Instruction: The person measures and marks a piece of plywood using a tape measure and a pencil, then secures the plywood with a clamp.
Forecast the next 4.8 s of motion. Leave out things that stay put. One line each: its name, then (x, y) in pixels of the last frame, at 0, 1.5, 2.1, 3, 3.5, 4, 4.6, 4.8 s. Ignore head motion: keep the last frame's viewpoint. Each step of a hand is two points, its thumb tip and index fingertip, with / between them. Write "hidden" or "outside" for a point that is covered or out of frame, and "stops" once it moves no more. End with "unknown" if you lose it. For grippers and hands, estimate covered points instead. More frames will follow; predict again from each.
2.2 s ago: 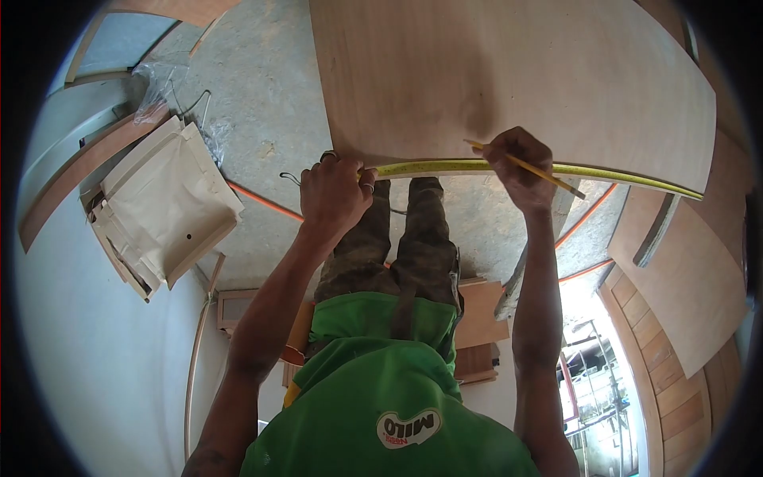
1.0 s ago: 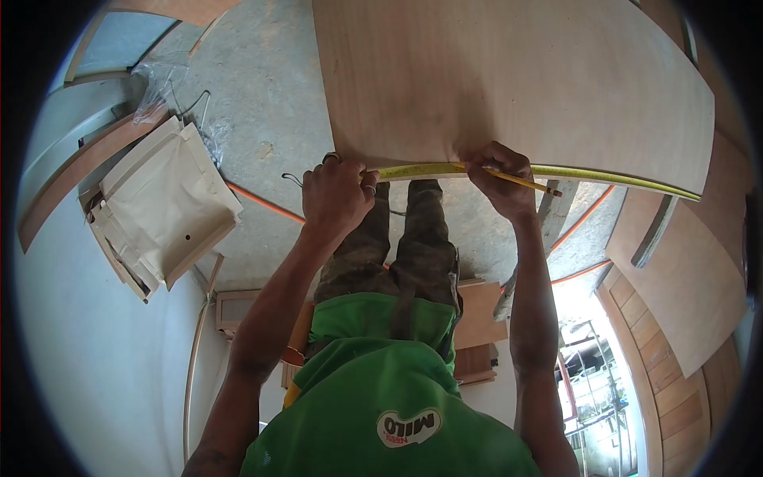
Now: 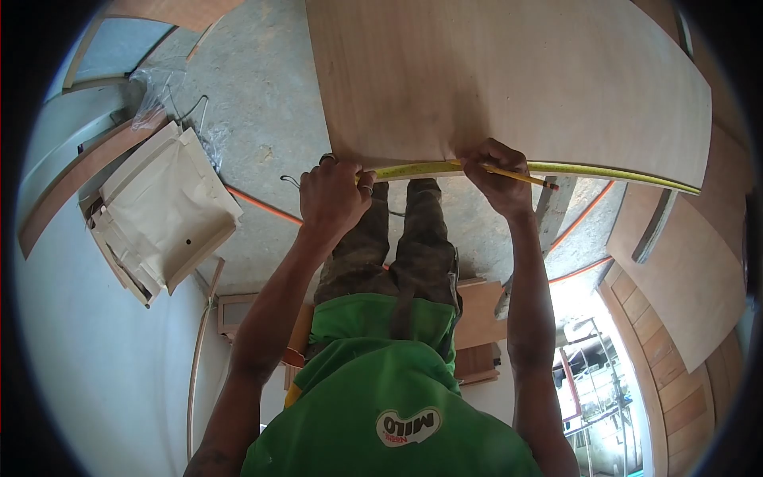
yellow pencil: (508, 174) (526, 239) (530, 178) (524, 177) stops
right hand: (468, 162)/(476, 164) (528, 207)/(526, 196) (491, 163)/(494, 158) (485, 169)/(485, 163) stops

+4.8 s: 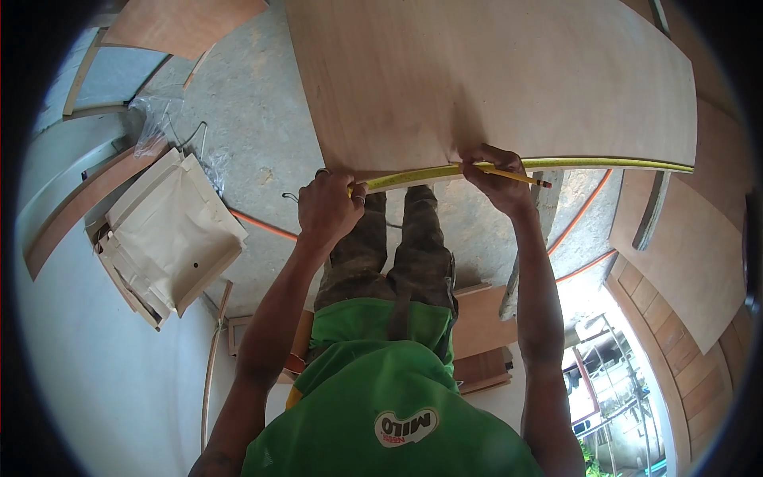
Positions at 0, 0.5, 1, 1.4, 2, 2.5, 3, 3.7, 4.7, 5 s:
yellow tape measure: (368, 186) (368, 186) (370, 186) (368, 185) (379, 228) (414, 228) (336, 221) (324, 203) (320, 196) (323, 196)
yellow pencil: (504, 174) (506, 201) (551, 221) (546, 221) (612, 187) (634, 183) (545, 161) (474, 162) (464, 155) (465, 156)
left hand: (361, 186)/(348, 182) (360, 186)/(348, 183) (362, 187)/(351, 185) (363, 186)/(350, 184) (373, 231)/(362, 232) (407, 231)/(399, 234) (327, 222)/(323, 223) (316, 203)/(310, 207) (313, 195)/(327, 186) (314, 194)/(327, 186)
right hand: (467, 166)/(472, 166) (481, 172)/(483, 166) (541, 201)/(520, 210) (533, 204)/(516, 217) (608, 172)/(587, 163) (623, 167)/(610, 163) (522, 164)/(524, 169) (458, 187)/(457, 186) (454, 178)/(454, 176) (450, 178)/(453, 178)

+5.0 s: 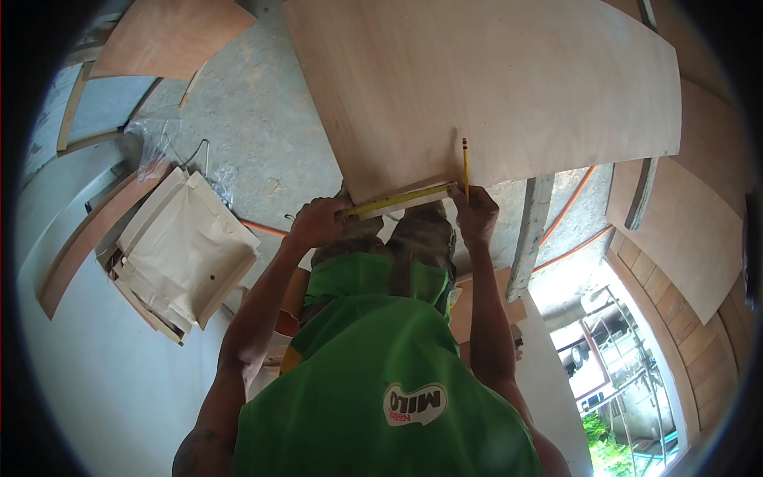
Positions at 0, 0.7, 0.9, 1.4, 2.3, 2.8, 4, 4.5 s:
yellow tape measure: (348, 213) (352, 212) (367, 214) (348, 180) (457, 105) (381, 66) outside (330, 1)
yellow pencil: (466, 169) (484, 178) (471, 190) (668, 168) (579, 42) (640, 41) (608, 5) (570, 4)
left hand: (339, 213)/(349, 204) (344, 214)/(342, 214) (363, 217)/(361, 214) (339, 184)/(338, 176) (438, 111)/(428, 110) (350, 87)/(342, 90) outside/(312, 4) (322, 5)/(309, 7)
right hand: (455, 190)/(457, 189) (467, 189)/(464, 201) (449, 206)/(450, 219) (648, 164)/(636, 171) (569, 48)/(558, 58) (628, 37)/(621, 42) (603, 7)/(587, 10) outside/(540, 2)

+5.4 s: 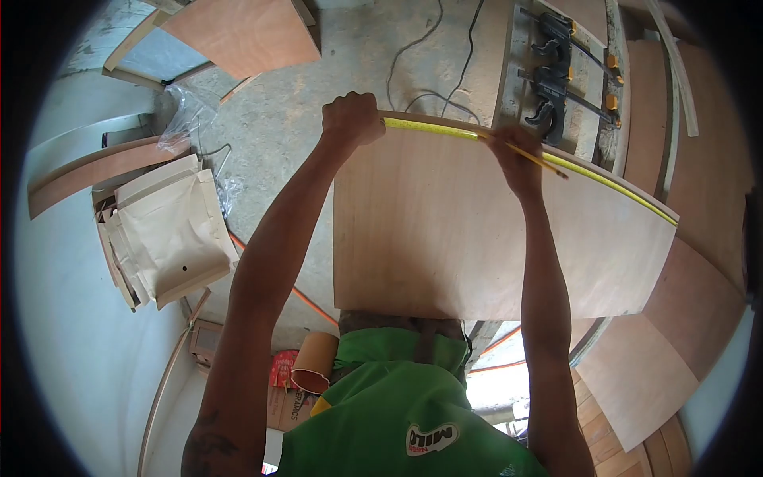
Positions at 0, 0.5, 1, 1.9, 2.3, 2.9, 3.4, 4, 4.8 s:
yellow pencil: (528, 156) (498, 130) stops
right hand: (492, 137)/(495, 137) (472, 125)/(473, 126) stops

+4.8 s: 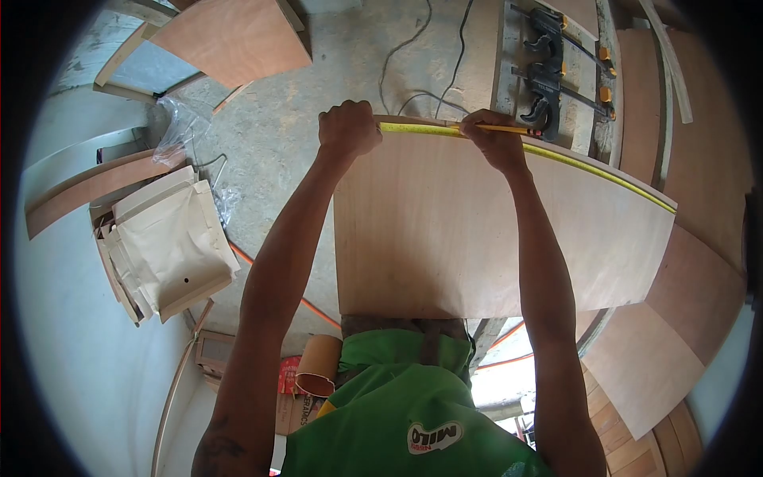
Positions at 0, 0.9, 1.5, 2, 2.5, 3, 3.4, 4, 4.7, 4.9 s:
yellow tape measure: (381, 126) (382, 126) (383, 125) (420, 232) (458, 295) (456, 297) (402, 282) (313, 276) (315, 266) (317, 266)
yellow pencil: (496, 128) (496, 132) (510, 229) (535, 293) (596, 280) (496, 264) (555, 310) (557, 308) (563, 300) (560, 324)
large plywood sheet: (490, 227) (490, 227) (490, 227) (490, 227) (490, 227) (490, 227) (490, 227) (548, 231) (535, 212) (536, 227)
left hand: (372, 124)/(362, 120) (373, 124)/(362, 121) (374, 125)/(364, 120) (417, 236)/(412, 228) (467, 300)/(459, 281) (464, 307)/(456, 274) (414, 290)/(395, 245) (346, 247)/(332, 247) (350, 236)/(335, 236) (351, 240)/(337, 234)
right hand: (462, 124)/(464, 124) (462, 125)/(464, 126) (490, 203)/(488, 206) (530, 279)/(517, 268) (595, 274)/(586, 264) (482, 280)/(468, 277) (542, 302)/(530, 309) (555, 295)/(547, 301) (562, 289)/(550, 292) (562, 321)/(553, 314)

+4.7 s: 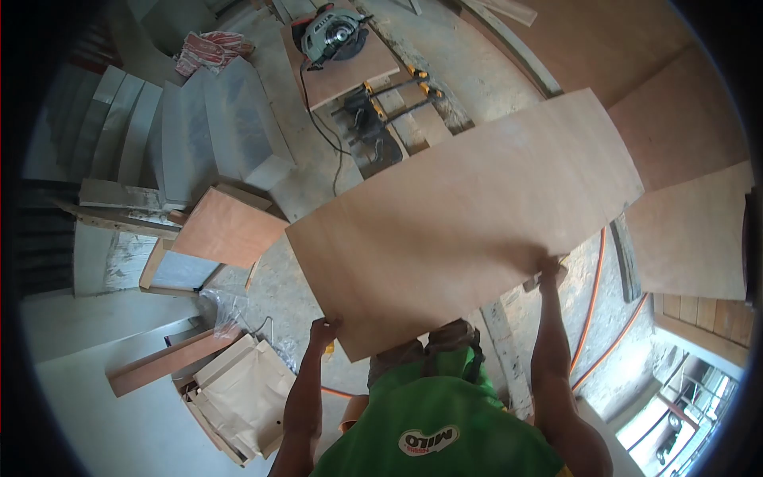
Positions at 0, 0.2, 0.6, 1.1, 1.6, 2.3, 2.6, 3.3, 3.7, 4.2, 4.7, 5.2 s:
yellow tape measure: (329, 348) (329, 346) (320, 374) (311, 409) (305, 431) (231, 326) (231, 270) (228, 167) (244, 148) (273, 120) (311, 88) (261, 7)
yellow pencil: (561, 259) (562, 280) (537, 371) outside outside hidden hidden hidden hidden hidden hidden hidden
large plywood sheet: (471, 217) (465, 227) (456, 226) stops
black and yellow bar clamp: (368, 97) (368, 97) (368, 97) (368, 97) (368, 97) (368, 97) (368, 97) (368, 97) (368, 97) (368, 97) (357, 65) outside
black and yellow bar clamp: (383, 126) (383, 126) (383, 126) (383, 126) (383, 126) (383, 126) (383, 126) (383, 126) (383, 126) (383, 126) (379, 125) (339, 116)
left hand: (341, 318)/(336, 324) (339, 319)/(334, 322) (324, 350)/(328, 356) (320, 395)/(315, 397) (306, 414)/(305, 419) (237, 303)/(238, 309) (244, 254)/(243, 257) (244, 158)/(247, 157) (278, 137)/(287, 132) (344, 118)/(343, 112) (337, 81)/(328, 90) outside/(274, 1)
right hand: (550, 252)/(546, 263) (560, 276)/(551, 277) (536, 369)/(537, 362) outside outside (87, 418)/(82, 409) (68, 378)/(64, 365) (289, 141)/(298, 141) (363, 152)/(387, 128) (373, 150)/(396, 134) (372, 145)/(388, 133) (319, 137)/(331, 132)

